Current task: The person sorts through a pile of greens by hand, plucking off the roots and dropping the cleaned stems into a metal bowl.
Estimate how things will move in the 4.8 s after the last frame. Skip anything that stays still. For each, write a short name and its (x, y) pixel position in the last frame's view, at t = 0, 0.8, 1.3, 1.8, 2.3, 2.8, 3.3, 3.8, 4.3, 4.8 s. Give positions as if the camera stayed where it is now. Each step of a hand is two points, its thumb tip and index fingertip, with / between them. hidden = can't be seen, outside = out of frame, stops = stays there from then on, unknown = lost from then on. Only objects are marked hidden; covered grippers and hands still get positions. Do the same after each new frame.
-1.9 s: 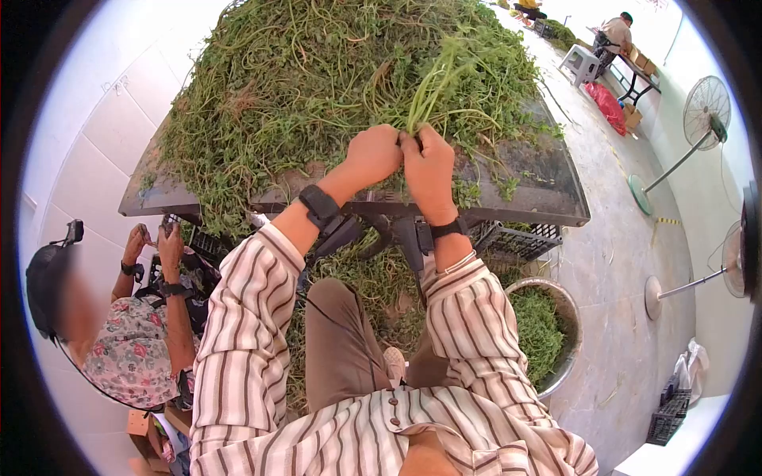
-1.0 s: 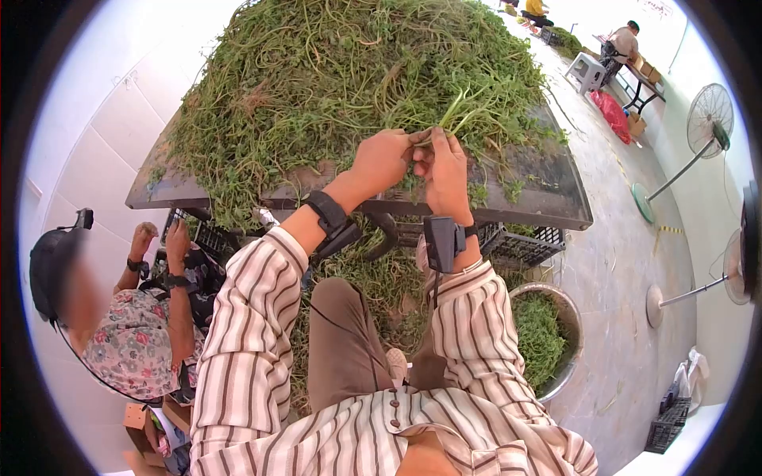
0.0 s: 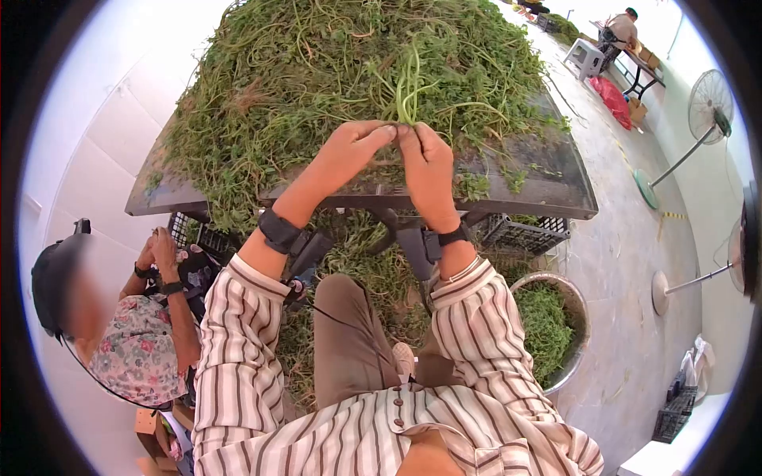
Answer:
leafy green stem bunch: (407, 88) (308, 94) (326, 136) (332, 136) (331, 136) (329, 136) (333, 143) (332, 143) (332, 143) (333, 136)
left hand: (394, 134)/(398, 128) (309, 149)/(322, 148) (339, 184)/(348, 180) (347, 202)/(359, 201) (347, 198)/(355, 199) (346, 198)/(356, 198) (349, 204)/(359, 201) (348, 204)/(358, 201) (348, 206)/(358, 199) (350, 199)/(361, 202)
right hand: (408, 127)/(409, 144) (359, 152)/(355, 169) (357, 159)/(349, 169) (350, 169)/(348, 186) (346, 167)/(342, 181) (347, 169)/(343, 179) unknown

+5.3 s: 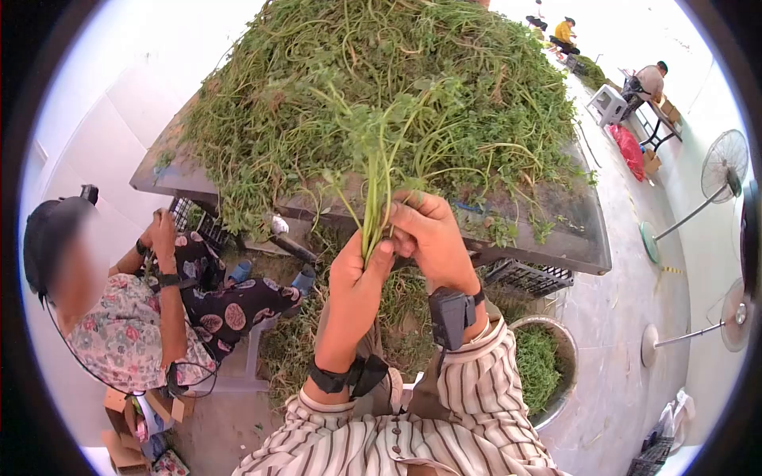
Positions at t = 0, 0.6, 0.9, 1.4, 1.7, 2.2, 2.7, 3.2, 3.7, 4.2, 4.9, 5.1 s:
right hand: (392, 203)/(386, 218) (392, 202)/(384, 212) (395, 201)/(387, 209) (398, 201)/(390, 212) (396, 202)/(388, 214) (394, 202)/(385, 210) (392, 207)/(386, 213) (394, 205)/(388, 212) (398, 200)/(390, 203) (398, 201)/(390, 201) (396, 202)/(390, 210) (399, 201)/(392, 207)

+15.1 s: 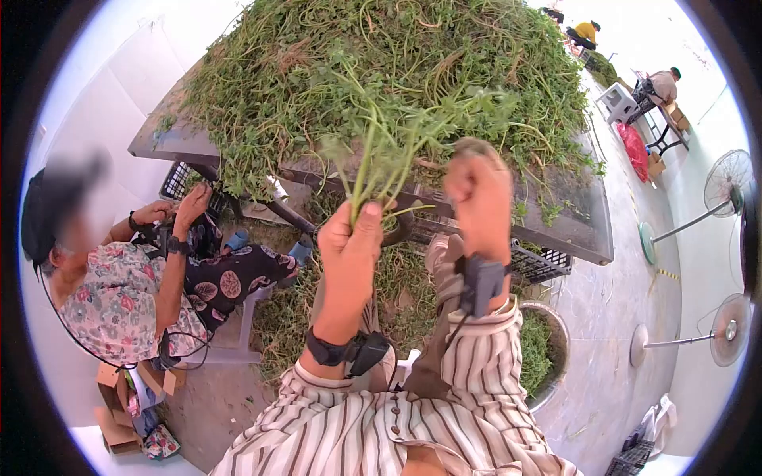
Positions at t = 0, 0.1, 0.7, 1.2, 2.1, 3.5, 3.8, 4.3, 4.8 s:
leafy green stem bunch: (386, 145) (366, 145) (369, 143) (383, 142) (387, 131) (383, 140) (376, 144) (387, 145) (377, 145)
left hand: (374, 201)/(384, 204) (358, 204)/(370, 206) (375, 209)/(375, 200) (365, 198)/(376, 217) (385, 202)/(390, 206) (384, 208)/(392, 215) (381, 205)/(389, 211) (387, 211)/(394, 214) (390, 204)/(401, 201)
right hand: (462, 158)/(457, 152) (502, 149)/(497, 140) (384, 189)/(392, 197) (447, 153)/(436, 159) (424, 160)/(419, 178) (391, 186)/(391, 184) (388, 186)/(387, 183) (398, 180)/(406, 168) (395, 191)/(395, 183)

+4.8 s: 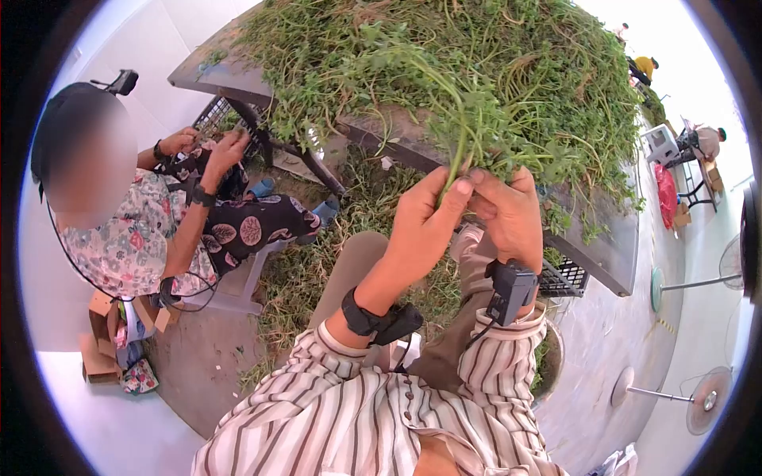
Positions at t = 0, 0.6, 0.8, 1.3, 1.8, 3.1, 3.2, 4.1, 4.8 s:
leafy green stem bunch: (464, 123) (455, 115) (453, 114) (448, 114) (450, 105) (446, 110) (446, 111) (448, 119) (443, 119)
left hand: (465, 185)/(472, 184) (462, 174)/(471, 191) (461, 175)/(469, 186) (457, 177)/(465, 176) (461, 177)/(469, 181) (455, 168)/(463, 174) (457, 168)/(466, 174) (456, 180)/(463, 182) (461, 176)/(467, 186)
right hand: (474, 173)/(474, 165) (476, 167)/(491, 174) (473, 165)/(489, 171) (473, 164)/(475, 164) (478, 163)/(481, 159) (470, 158)/(478, 156) (470, 159)/(478, 155) (471, 162)/(477, 163) (469, 165)/(476, 180)

